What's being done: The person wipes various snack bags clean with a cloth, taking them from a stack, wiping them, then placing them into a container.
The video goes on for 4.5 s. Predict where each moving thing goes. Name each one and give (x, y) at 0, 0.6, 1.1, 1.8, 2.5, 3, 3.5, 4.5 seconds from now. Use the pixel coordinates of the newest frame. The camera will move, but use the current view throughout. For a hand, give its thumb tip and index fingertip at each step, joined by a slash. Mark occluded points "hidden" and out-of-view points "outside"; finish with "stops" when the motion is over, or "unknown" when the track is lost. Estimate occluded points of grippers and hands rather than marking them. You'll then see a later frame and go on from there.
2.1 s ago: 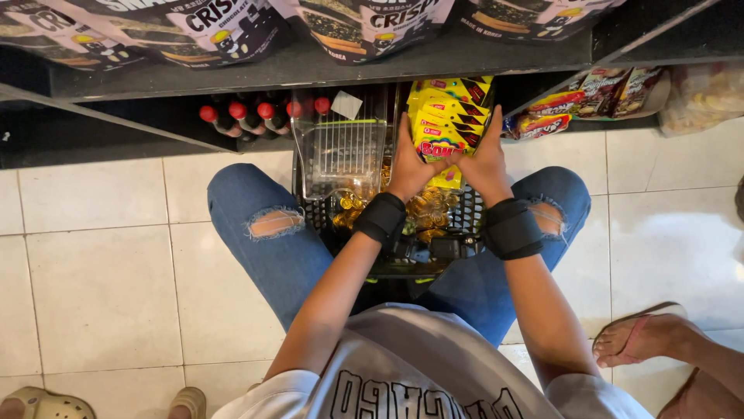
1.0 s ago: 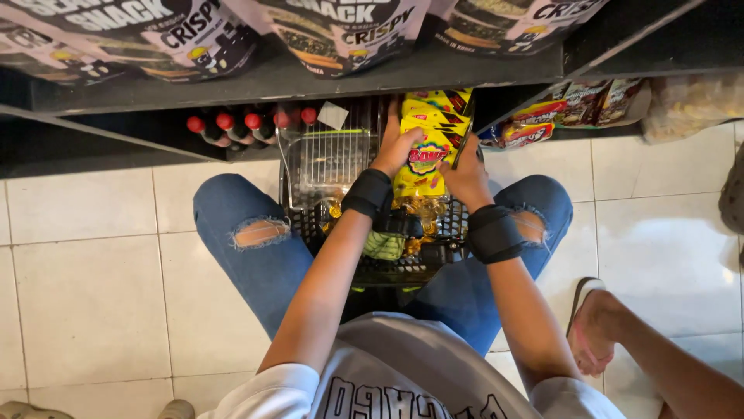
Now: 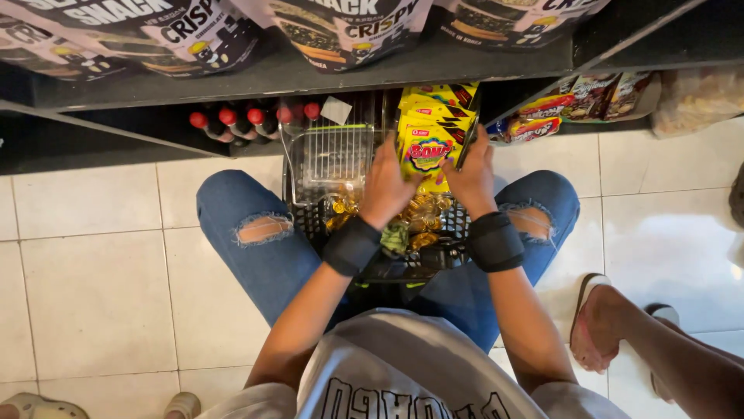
stack of yellow candy packets: (434, 137) (429, 146) (429, 147) (432, 137) (431, 125) (402, 122) stops
clear plastic tray: (432, 154) (431, 160) (433, 164) (438, 149) (436, 133) (411, 130) stops
clear bag of gold coins: hidden hidden hidden hidden hidden (393, 198) (366, 212) (384, 244)
left hand: (418, 173)/(392, 130) (391, 194)/(389, 150) (395, 205)/(383, 154) (403, 191)/(383, 159) (417, 177)/(394, 139) (369, 198)/(375, 195) (366, 214)/(365, 211) (393, 266)/(382, 206)
right hand: (446, 163)/(482, 125) (415, 203)/(442, 158) (409, 203)/(420, 168) (440, 188)/(461, 163) (445, 152)/(463, 138) (401, 186)/(399, 183) (384, 206)/(386, 202) (391, 233)/(393, 227)

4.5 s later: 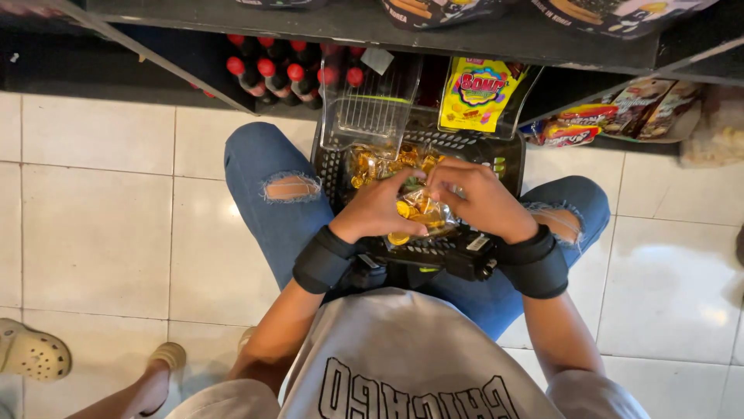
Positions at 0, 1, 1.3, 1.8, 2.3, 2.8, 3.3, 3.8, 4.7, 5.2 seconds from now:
green striped cloth: hidden (406, 208) (443, 170) (379, 162) (366, 178) (372, 190) (388, 182) (381, 192) (376, 219) (371, 202)
clear bag of gold coins: (420, 209) (341, 186) (357, 176) (370, 209) (376, 138) (380, 150) (365, 165) (362, 157) (381, 168) (387, 159)
left hand: (423, 234)/(421, 173) (328, 186)/(333, 164) (328, 168)/(341, 147) (347, 171)/(376, 148) (317, 161)/(364, 127) (318, 162)/(369, 133) (303, 155)/(353, 126) (326, 163)/(344, 128) (335, 153)/(381, 124) (332, 155)/(389, 127)
right hand: (434, 197)/(437, 191) (417, 209)/(420, 198) (443, 191)/(478, 175) (366, 190)/(389, 190) (365, 214)/(349, 187) (368, 228)/(356, 205) (391, 217)/(380, 197) (388, 227)/(373, 206) (386, 250)/(370, 229) (377, 234)/(360, 208)

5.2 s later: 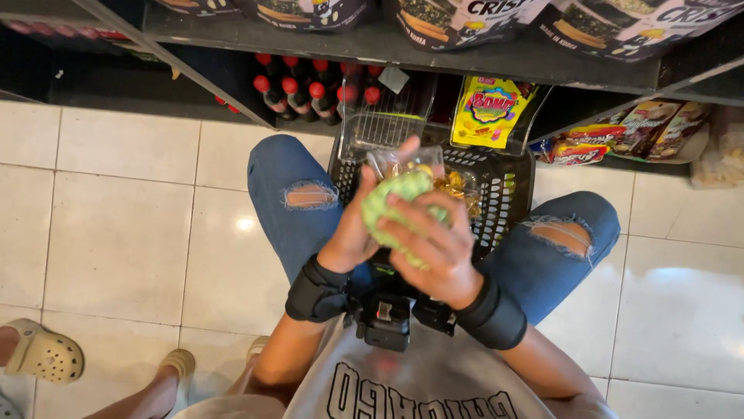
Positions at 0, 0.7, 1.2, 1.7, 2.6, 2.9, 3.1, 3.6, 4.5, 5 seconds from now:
green striped cloth: (398, 212) (395, 224) (403, 189) (389, 118) (423, 200) (417, 211) (415, 223) (417, 242) (469, 225) (459, 223)
clear bag of gold coins: (407, 175) (379, 176) (382, 178) (365, 116) (385, 129) stops
clear bag of gold coins: hidden hidden hidden hidden hidden hidden hidden (408, 225) (433, 232) (431, 236)
left hand: (363, 167)/(414, 144) (368, 175)/(386, 134) (377, 175)/(395, 169) (377, 120)/(374, 104) (407, 202)/(402, 201) (408, 199)/(398, 201) (407, 210)/(403, 203) (422, 223)/(417, 212) (436, 226)/(436, 222) (431, 245)/(426, 245)
right hand: (401, 242)/(388, 216) (395, 255)/(384, 235) (401, 206)/(397, 183) (389, 130)/(385, 109) (418, 198)/(421, 182) (413, 211)/(415, 183) (410, 224)/(410, 196) (413, 240)/(413, 225) (471, 237)/(459, 213) (451, 236)/(458, 223)

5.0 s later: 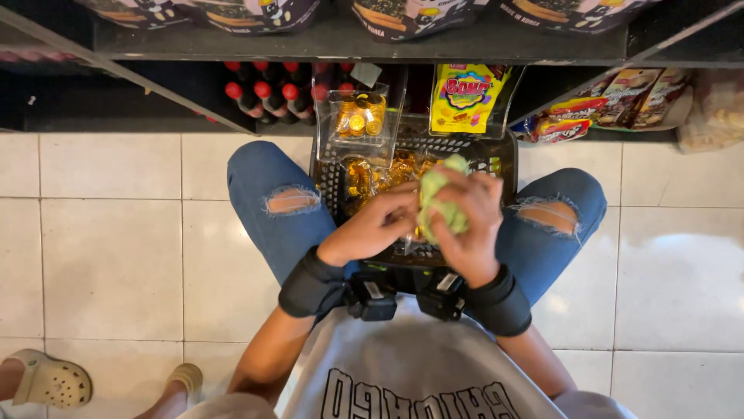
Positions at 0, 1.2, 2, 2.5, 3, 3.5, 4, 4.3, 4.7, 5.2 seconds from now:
green striped cloth: (442, 198) (472, 203) (437, 187) (459, 237) (405, 201) (423, 172) (422, 167) (399, 210) (404, 190) (410, 181)
clear bag of gold coins: (416, 215) (401, 175) (412, 196) (428, 204) (438, 186) (403, 207) (408, 209) (399, 163) (405, 160) (392, 187)
left hand: (418, 224)/(413, 225) (375, 183)/(365, 198) (406, 206)/(405, 209) (421, 228)/(406, 208) (407, 225)/(410, 187) (403, 212)/(397, 165) (405, 222)/(403, 177) (359, 187)/(373, 137) (384, 189)/(380, 146) (377, 196)/(381, 169)
right hand: (437, 212)/(441, 198) (461, 222)/(464, 209) (422, 214)/(430, 195) (449, 213)/(469, 198) (404, 232)/(405, 211) (415, 194)/(417, 173) (418, 190)/(410, 172) (393, 240)/(388, 231) (396, 218)/(390, 203) (396, 181)/(408, 156)

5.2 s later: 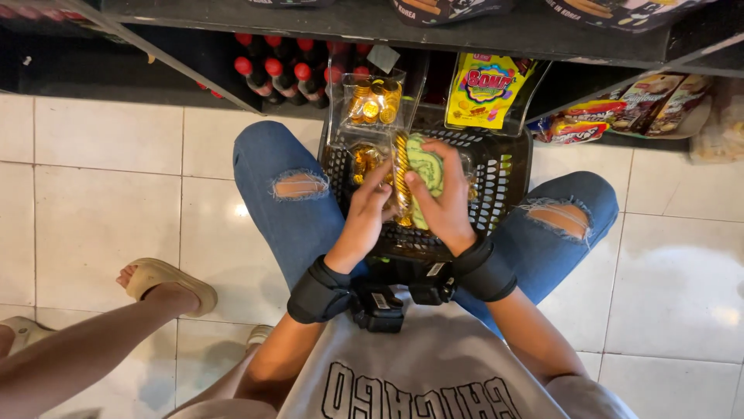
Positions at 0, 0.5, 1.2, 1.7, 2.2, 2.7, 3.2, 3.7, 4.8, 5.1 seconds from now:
green striped cloth: (424, 175) (378, 110) (450, 187) (442, 185) (444, 197) (446, 201) (507, 161) (509, 145) (434, 177) (502, 121)
clear bag of gold coins: (402, 179) (359, 87) (402, 58) stops
clear bag of gold coins: hidden hidden hidden hidden (428, 206) (426, 207) (464, 168) (468, 146) (446, 120) (462, 146)
left hand: (386, 188)/(392, 160) (359, 111)/(361, 114) (420, 187)/(414, 182) (427, 179)/(422, 176) (423, 173)/(422, 165) (426, 196)/(424, 189) (474, 179)/(478, 149) (481, 179)/(485, 115) (415, 132)/(425, 98) (444, 147)/(459, 114)
right hand: (410, 174)/(425, 149) (374, 122)/(376, 96) (436, 184)/(431, 164) (435, 171)/(450, 158) (438, 180)/(438, 183) (436, 183)/(443, 183) (505, 144)/(497, 139) (489, 166)/(505, 126) (433, 207)/(421, 180) (507, 128)/(510, 98)

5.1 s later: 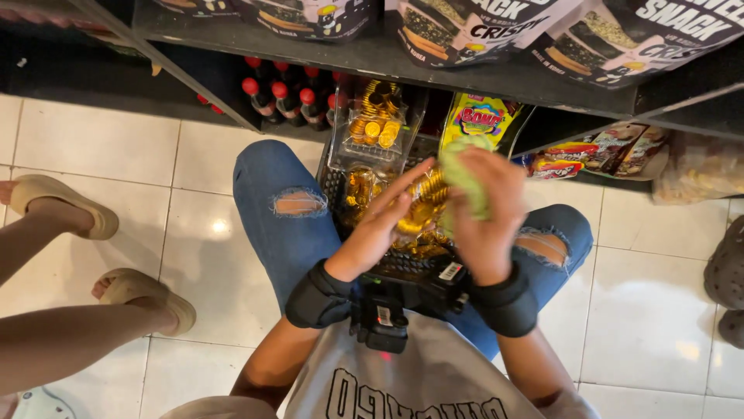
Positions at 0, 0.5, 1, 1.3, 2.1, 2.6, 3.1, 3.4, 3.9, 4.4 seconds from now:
green striped cloth: (464, 178) (400, 217) (430, 188) (399, 222) (434, 213) (438, 202) (433, 202) (442, 194) (455, 195) (428, 200)
clear bag of gold coins: (425, 198) (417, 166) (398, 168) (395, 158) (412, 185) (401, 199) (407, 181) (406, 193) (428, 200) (409, 216)
left hand: (409, 196)/(427, 164) (368, 168)/(403, 141) (391, 177)/(400, 136) (382, 175)/(378, 134) (397, 174)/(446, 177) (403, 193)/(435, 186) (396, 169)/(448, 168) (400, 179)/(430, 172) (416, 188)/(438, 195) (407, 209)/(403, 207)
right hand: (468, 184)/(472, 158) (398, 241)/(386, 215) (425, 209)/(422, 178) (401, 246)/(390, 223) (422, 235)/(432, 217) (420, 229)/(426, 206) (418, 223)/(420, 203) (427, 215)/(428, 198) (443, 209)/(453, 196) (424, 195)/(429, 180)

